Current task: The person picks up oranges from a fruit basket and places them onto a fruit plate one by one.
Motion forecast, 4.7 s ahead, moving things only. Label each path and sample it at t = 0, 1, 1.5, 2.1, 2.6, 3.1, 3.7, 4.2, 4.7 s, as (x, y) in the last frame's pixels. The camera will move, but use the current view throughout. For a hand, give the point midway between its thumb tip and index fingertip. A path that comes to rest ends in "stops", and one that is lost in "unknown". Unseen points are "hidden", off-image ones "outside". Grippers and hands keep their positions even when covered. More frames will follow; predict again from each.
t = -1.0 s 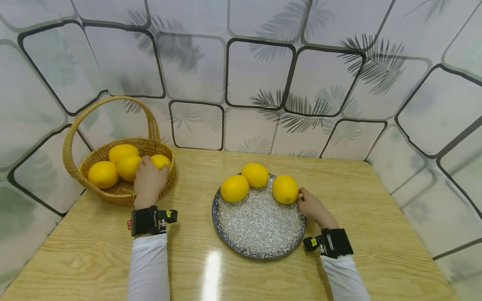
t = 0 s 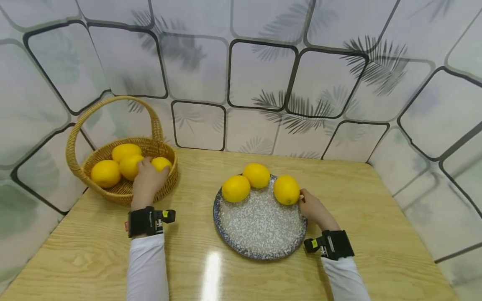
yellow lemon-like citrus fruit: (160, 167) (160, 170) (159, 170) (159, 166) (159, 165) (167, 161) (195, 158) (206, 159) (222, 161)
left hand: (158, 161) (163, 163) (163, 163) (162, 158) (161, 155) (170, 151) (199, 151) (211, 153) (226, 157)

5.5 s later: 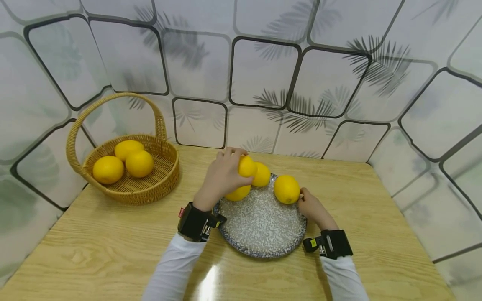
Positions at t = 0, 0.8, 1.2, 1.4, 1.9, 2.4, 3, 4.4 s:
yellow lemon-like citrus fruit: (244, 168) (253, 171) (259, 175) (261, 177) (266, 185) (267, 191) (264, 195) (264, 195)
left hand: (250, 166) (257, 168) (264, 174) (267, 177) (273, 184) (274, 189) (273, 192) (271, 195)

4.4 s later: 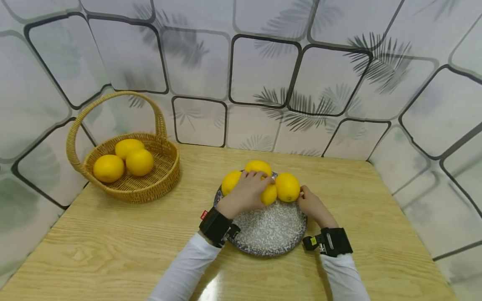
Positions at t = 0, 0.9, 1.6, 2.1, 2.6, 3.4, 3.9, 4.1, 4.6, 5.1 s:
yellow lemon-like citrus fruit: (139, 162) (139, 162) (139, 162) (139, 162) (139, 162) (140, 161) (145, 162) (153, 163) (160, 169) (160, 167)
left hand: (271, 193) (266, 185) (248, 171) (221, 159) (181, 153) (145, 154) (145, 157) (152, 158) (163, 161) (158, 165)

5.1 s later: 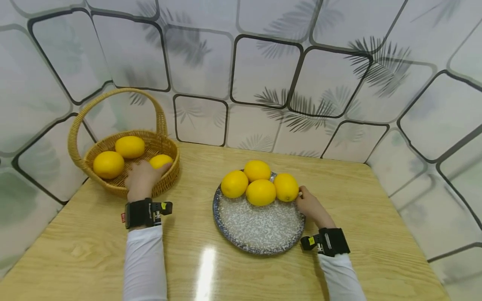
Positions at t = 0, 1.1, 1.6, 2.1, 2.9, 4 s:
yellow lemon-like citrus fruit: (160, 165) (159, 164) (159, 160) (159, 155) (172, 152) (197, 168)
left hand: (158, 163) (158, 161) (158, 157) (159, 152) (173, 147) (199, 164)

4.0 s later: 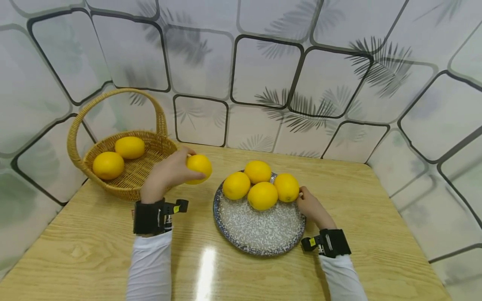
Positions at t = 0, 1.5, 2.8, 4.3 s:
yellow lemon-like citrus fruit: (197, 169) (211, 179) (214, 183) (231, 195)
left hand: (200, 164) (217, 175) (218, 179) (235, 193)

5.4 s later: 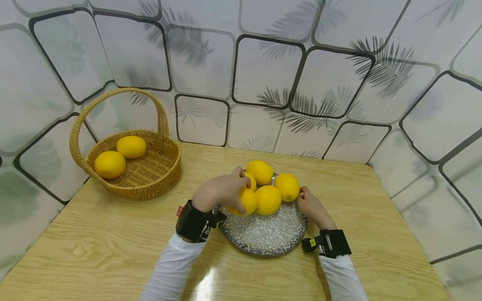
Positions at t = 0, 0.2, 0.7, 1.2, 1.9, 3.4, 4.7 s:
yellow lemon-like citrus fruit: (242, 201) (242, 204) (238, 204) (238, 204) (236, 203) (229, 204) (230, 205)
left hand: (247, 201) (247, 203) (245, 201) (247, 194) (243, 195) (239, 197) (226, 183)

